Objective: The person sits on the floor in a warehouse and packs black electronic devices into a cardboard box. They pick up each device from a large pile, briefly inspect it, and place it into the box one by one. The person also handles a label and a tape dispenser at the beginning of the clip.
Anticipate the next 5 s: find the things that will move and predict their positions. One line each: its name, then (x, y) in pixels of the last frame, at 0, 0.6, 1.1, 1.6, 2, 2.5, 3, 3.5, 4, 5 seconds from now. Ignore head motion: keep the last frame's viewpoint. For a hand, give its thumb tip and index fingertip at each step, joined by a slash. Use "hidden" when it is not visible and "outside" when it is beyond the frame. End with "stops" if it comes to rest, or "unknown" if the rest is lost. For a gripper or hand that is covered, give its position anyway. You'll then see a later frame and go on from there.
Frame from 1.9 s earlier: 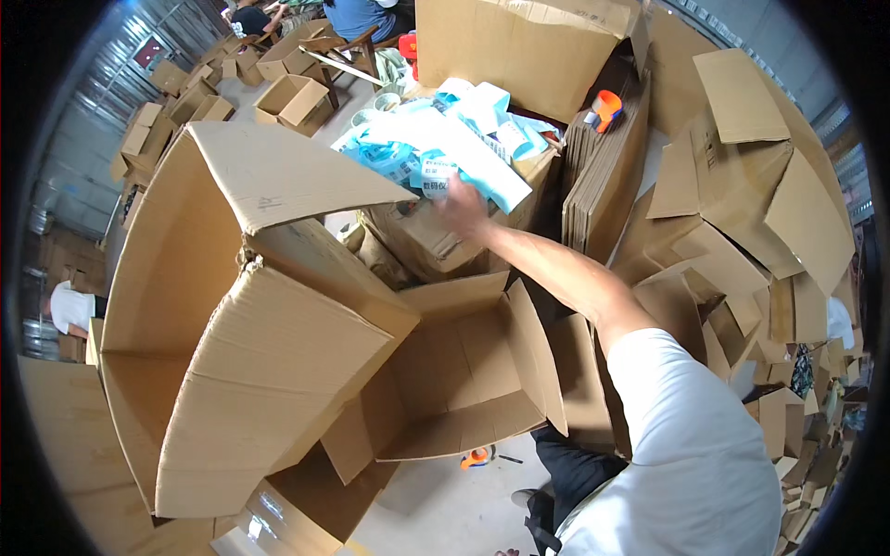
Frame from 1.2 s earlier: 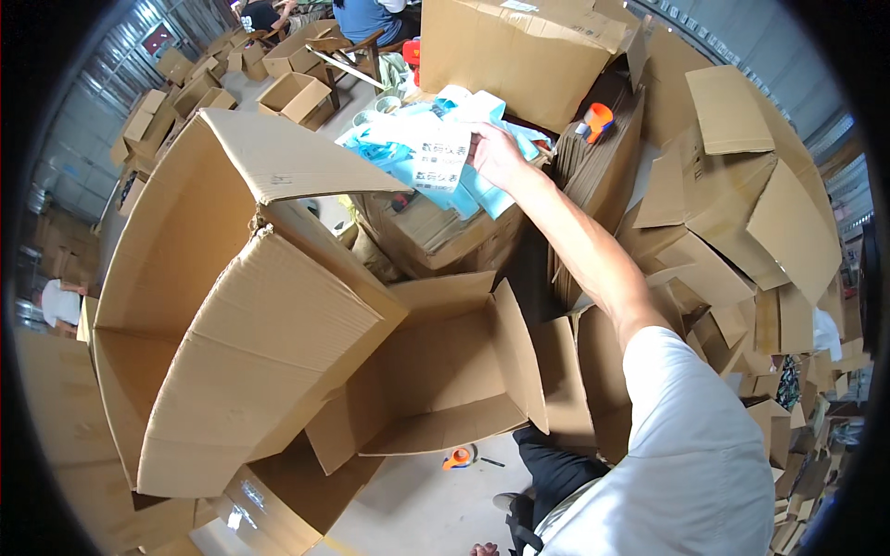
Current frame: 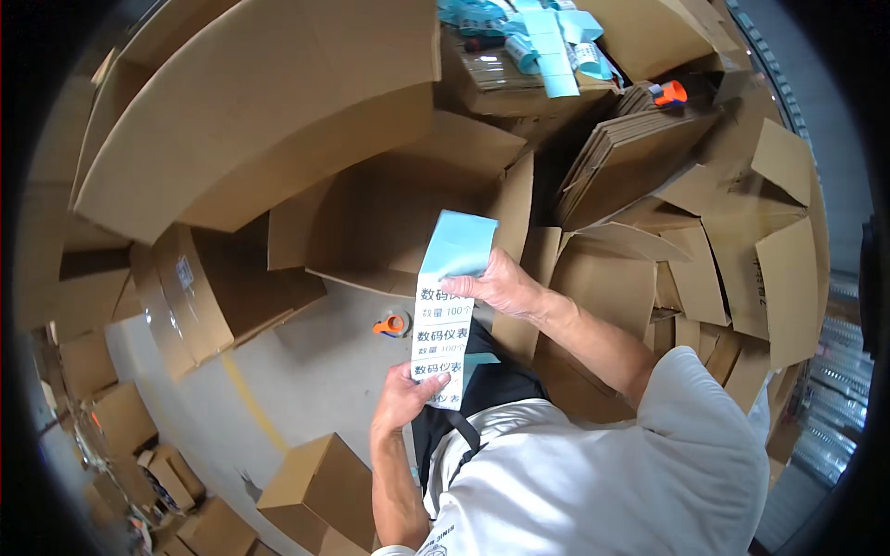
blue-backed label strip: (448, 309) (383, 426) (328, 485) (302, 460) (308, 454) (342, 432) (356, 478) (369, 478) (382, 454) (374, 427)
open cardboard packing box: (320, 493) (320, 493) (320, 493) (320, 493) (320, 493) (339, 492) (325, 494) (327, 475) (332, 461) (326, 444)
left hand: (446, 375)/(446, 367) (390, 472)/(394, 464) (377, 507)/(377, 504) (427, 516)/(429, 512) (349, 523)/(337, 532) (336, 523)/(332, 526) (337, 499)/(338, 505) (372, 504)/(369, 501) (380, 469)/(355, 471) (367, 483)/(365, 483)
right hand: (445, 289)/(434, 274) (361, 371)/(357, 365) (273, 462)/(274, 453) (322, 471)/(325, 461) (309, 463)/(313, 454) (355, 446)/(356, 442) (369, 479)/(368, 478) (376, 473)/(364, 475) (380, 452)/(373, 451) (380, 425)/(372, 424)

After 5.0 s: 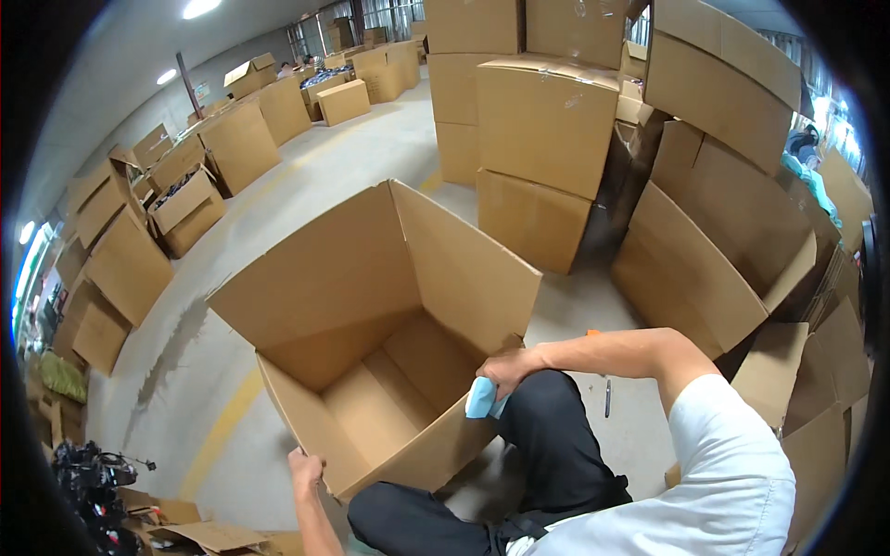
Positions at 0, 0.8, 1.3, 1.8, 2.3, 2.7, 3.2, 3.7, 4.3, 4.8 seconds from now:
blue-backed label strip: (484, 398) (437, 351) (445, 280) (405, 364) (400, 358) (585, 333) (603, 419) stops
open cardboard packing box: (382, 347) (364, 379) (376, 372) (376, 372) (376, 372) (376, 372) (376, 372) (376, 372) (387, 385) (380, 390)
white printed label: hidden hidden (443, 340) (432, 417) (635, 376) (652, 321) (634, 342) (462, 399) (355, 325) (317, 326)
left hand: (327, 451)/(321, 449) (303, 470)/(302, 467) (424, 364)/(392, 317) (434, 407)/(437, 387) (420, 395)/(405, 364) (464, 386)/(446, 364) (504, 417)/(506, 418) (448, 408)/(443, 398) (298, 335)/(299, 337) (338, 409)/(328, 386)
right hand: (499, 402)/(486, 392) (455, 334)/(451, 332) (445, 291)/(426, 285) (438, 388)/(422, 376) (538, 353)/(502, 357) (638, 318)/(625, 322) (614, 351)/(622, 343) (486, 397)/(481, 357) (431, 326)/(433, 323) (345, 316)/(351, 314)

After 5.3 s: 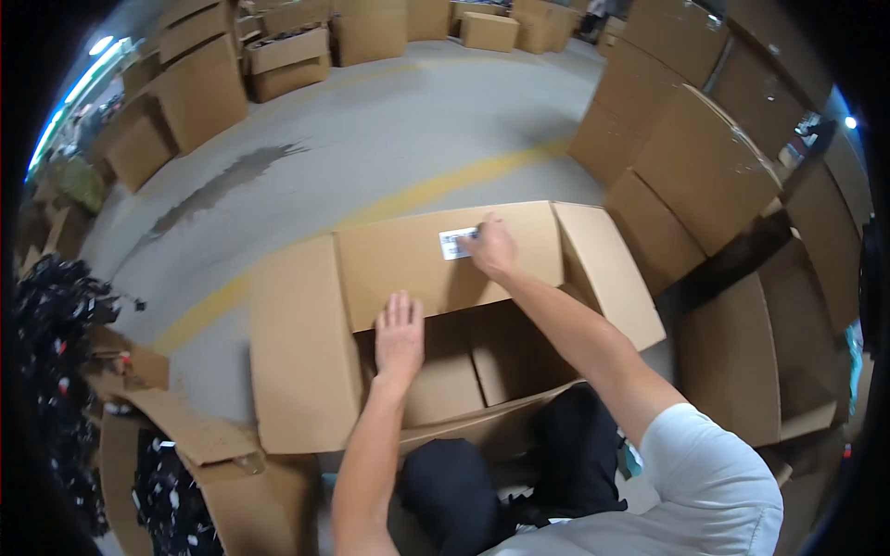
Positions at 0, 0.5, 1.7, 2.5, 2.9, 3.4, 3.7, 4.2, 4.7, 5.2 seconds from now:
black electronic device with cable: hidden hidden outside (338, 546) (407, 455) (393, 490) (467, 471) (441, 471) (434, 495) (446, 495)
small white sticker: hidden hidden hidden hidden hidden hidden (478, 474) (456, 469) (440, 491) (438, 495)
left hand: (415, 332)/(414, 301) (375, 408)/(357, 401) outside outside outside (392, 539)/(363, 532) (441, 546)/(452, 532) (425, 525)/(392, 509) (413, 519)/(400, 507) (430, 501)/(424, 487)
right hand: (465, 241)/(485, 229) (593, 337)/(590, 331) (593, 463)/(586, 457) (347, 553)/(332, 508) (438, 458)/(428, 438) (496, 464)/(472, 450) (477, 484)/(457, 463) (460, 499)/(437, 476) (449, 509)/(432, 473) (454, 511)/(441, 473)

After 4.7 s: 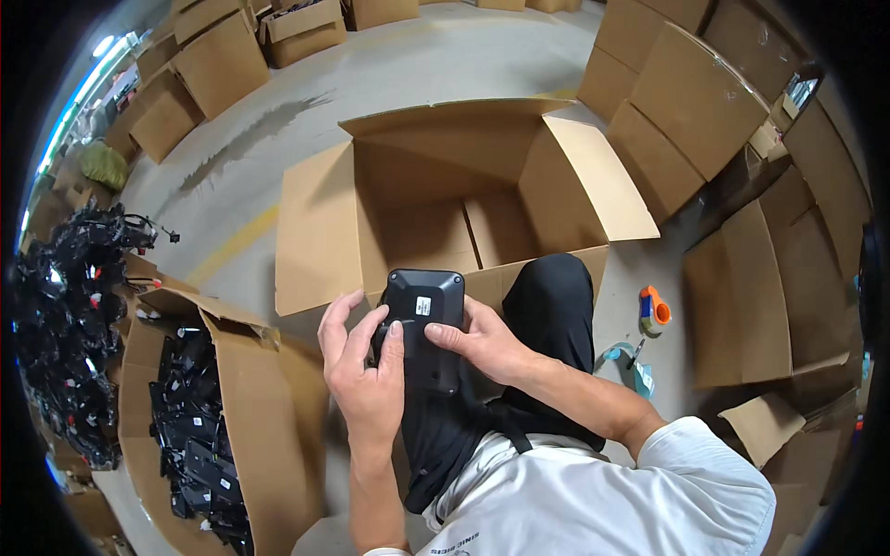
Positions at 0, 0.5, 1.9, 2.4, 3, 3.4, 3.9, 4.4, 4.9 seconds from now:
black electronic device with cable: (423, 331) (433, 338) (433, 339) (429, 328) (450, 333) (442, 346) (521, 403) stops
small white sticker: (423, 306) (422, 315) (424, 327) (430, 330) (437, 335) (441, 338) (423, 320) (460, 293) (462, 220)
left hand: (396, 330)/(383, 313) (415, 321)/(409, 304) (428, 334)/(419, 321) (419, 333)/(415, 325) (432, 343)/(425, 332) (438, 340)/(433, 338) (427, 323)/(422, 318) (457, 303)/(455, 287) (458, 226)/(458, 223)
right hand: (431, 325)/(420, 303) (437, 331)/(429, 306) (438, 347)/(448, 320) (438, 352)/(447, 318) (452, 355)/(450, 322) (453, 355)/(455, 328) (506, 363)/(494, 318) (473, 295)/(473, 288) (475, 219)/(468, 223)

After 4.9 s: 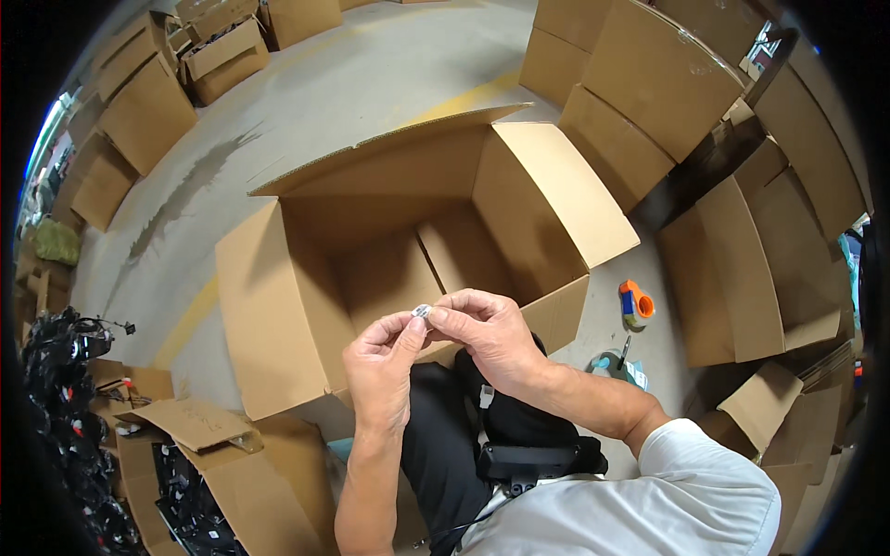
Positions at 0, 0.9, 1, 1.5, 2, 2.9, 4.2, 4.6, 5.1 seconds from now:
open cardboard packing box: (414, 250) (415, 257) (415, 264) (427, 257) (425, 266) (390, 233) (382, 298) stops
black electronic device with cable: (528, 460) (528, 460) (528, 460) (528, 460) (528, 460) hidden hidden (499, 491) (485, 430)
small white sticker: (421, 311) (320, 187) (337, 188) (374, 194) (374, 193) hidden hidden hidden hidden
left hand: (418, 321)/(417, 312) (319, 187)/(321, 193) (338, 186)/(338, 194) (372, 190)/(372, 198) (370, 192)/(366, 207) (325, 328)/(303, 322) (506, 452)/(493, 432) (501, 472)/(489, 457) outside
right hand: (437, 313)/(429, 313) (400, 205)/(411, 183) (418, 236)/(417, 214) (423, 242)/(412, 217) (424, 243)/(413, 219) (349, 60)/(356, 39) (395, 230)/(391, 215) (543, 460)/(507, 421) (525, 379)/(498, 347)

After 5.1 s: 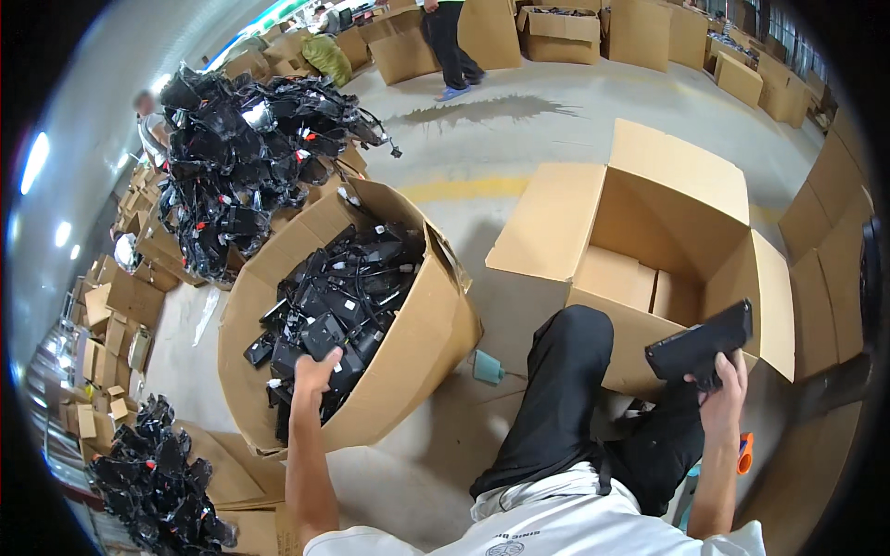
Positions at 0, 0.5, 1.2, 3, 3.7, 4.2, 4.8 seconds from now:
black electronic device with cable: (699, 342) (598, 330) (665, 331) (601, 266) (608, 260) stops
black electronic device with cable: (323, 339) (526, 369) (653, 320) (595, 269) (603, 263) stops
black electronic device with cable: hidden hidden hidden hidden (335, 279) (347, 236) (593, 247)
left hand: (324, 348)/(313, 347) (460, 346)/(503, 340) (649, 358)/(622, 312) (644, 288)/(637, 283) (345, 288)/(343, 272) (361, 247)/(362, 243) (353, 263)/(343, 249)
right hand: (715, 354)/(709, 331) (636, 282)/(600, 294) (693, 331)/(670, 327) (594, 281)/(597, 291) (688, 285)/(688, 283) (642, 318)/(639, 306) (615, 251)/(606, 243)

